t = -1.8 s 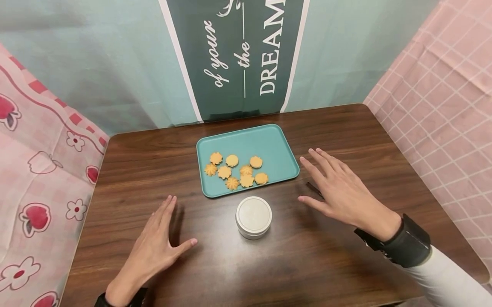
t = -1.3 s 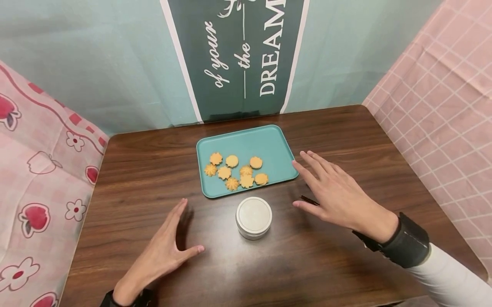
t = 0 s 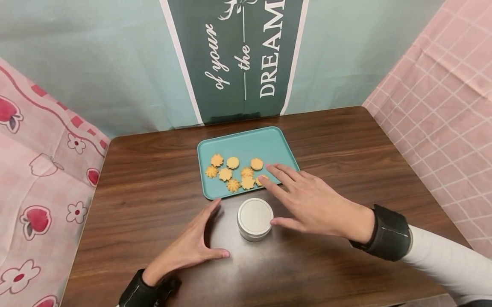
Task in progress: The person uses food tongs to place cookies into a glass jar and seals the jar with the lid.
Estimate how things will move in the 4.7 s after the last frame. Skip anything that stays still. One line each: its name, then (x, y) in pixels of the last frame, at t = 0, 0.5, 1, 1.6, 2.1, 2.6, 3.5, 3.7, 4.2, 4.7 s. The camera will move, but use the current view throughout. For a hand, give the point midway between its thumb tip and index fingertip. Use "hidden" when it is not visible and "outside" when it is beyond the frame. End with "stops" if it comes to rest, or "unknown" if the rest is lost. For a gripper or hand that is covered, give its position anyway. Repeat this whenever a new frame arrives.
left hand: (229, 227) (236, 222) (249, 223) (258, 223) (261, 221) (264, 224) stops
right hand: (270, 202) (261, 206) (255, 213) (253, 221) (253, 223) (250, 226) (251, 225) (252, 225) (253, 227) (257, 229)

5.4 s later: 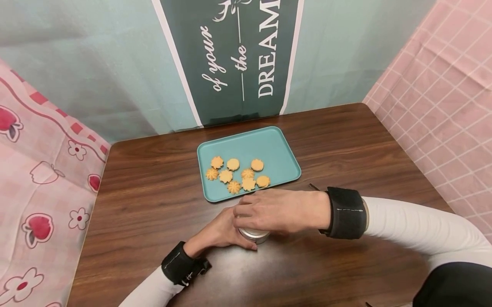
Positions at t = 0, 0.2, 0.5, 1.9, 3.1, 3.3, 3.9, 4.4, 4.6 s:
right hand: (255, 231) (256, 230) (245, 236) (256, 231) (245, 228) (250, 231) (257, 231) (260, 230) (261, 231)

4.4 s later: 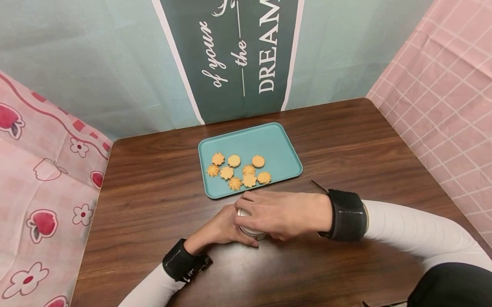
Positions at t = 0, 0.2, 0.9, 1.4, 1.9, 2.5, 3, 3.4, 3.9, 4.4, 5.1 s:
round white jar lid: (254, 216) (254, 216) (254, 215) (257, 212) (270, 204) (284, 197) (289, 197) (288, 198) (286, 202) (286, 206) (286, 209)
right hand: (260, 229) (261, 229) (261, 230) (264, 223) (277, 215) (291, 208) (292, 205) (291, 207) (290, 212) (291, 216) (290, 219)

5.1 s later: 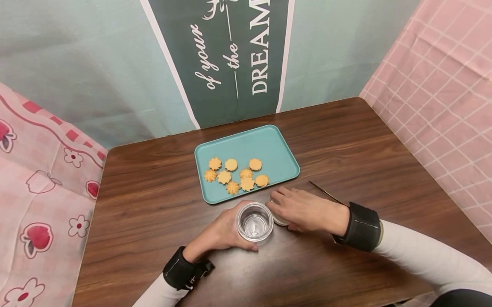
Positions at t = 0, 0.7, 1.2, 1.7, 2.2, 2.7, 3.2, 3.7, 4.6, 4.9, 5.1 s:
thin dark metal food tongs: (331, 199) (331, 199) (331, 199) (331, 199) (331, 199) (331, 199) (331, 199) (331, 199) (331, 199) (331, 199) (319, 209)
right hand: (288, 220) (289, 223) (286, 225) (282, 214) (303, 185) (323, 185) (332, 197) (333, 201) (335, 206) stops

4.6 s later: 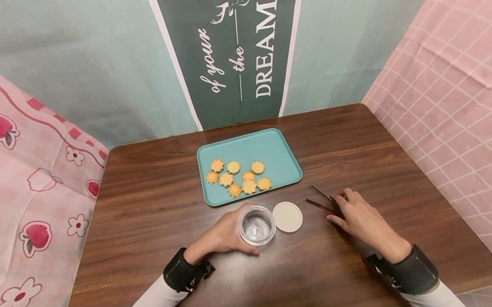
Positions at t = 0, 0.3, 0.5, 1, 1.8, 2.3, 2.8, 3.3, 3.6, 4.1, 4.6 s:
thin dark metal food tongs: (334, 206) (334, 206) (334, 206) (334, 206) (335, 206) (337, 207) (337, 205) (339, 202) (341, 199) (336, 193) (324, 187)
left hand: (266, 235) (266, 235) (266, 235) (266, 235) (266, 236) (265, 235) (257, 233) (237, 225) (230, 210) (228, 194) (239, 191)
right hand: (338, 210) (339, 210) (339, 210) (341, 210) (343, 210) (345, 211) (346, 209) (349, 208) (350, 203) (346, 196) (337, 190)

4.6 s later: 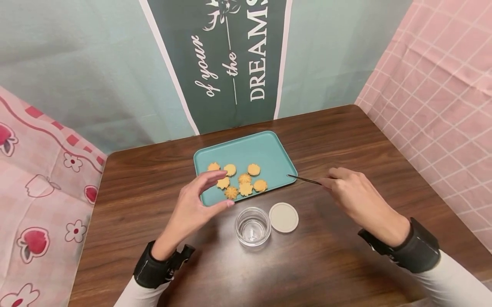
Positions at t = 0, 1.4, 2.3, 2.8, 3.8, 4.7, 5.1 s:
thin dark metal food tongs: (317, 183) (272, 184) (263, 194) (259, 196) (255, 196) stops
left hand: (234, 190) (261, 186) (263, 198) (262, 199) (257, 198) stops
right hand: (330, 186) (289, 188) (277, 196) (276, 198) (269, 196) (261, 193) (260, 194)

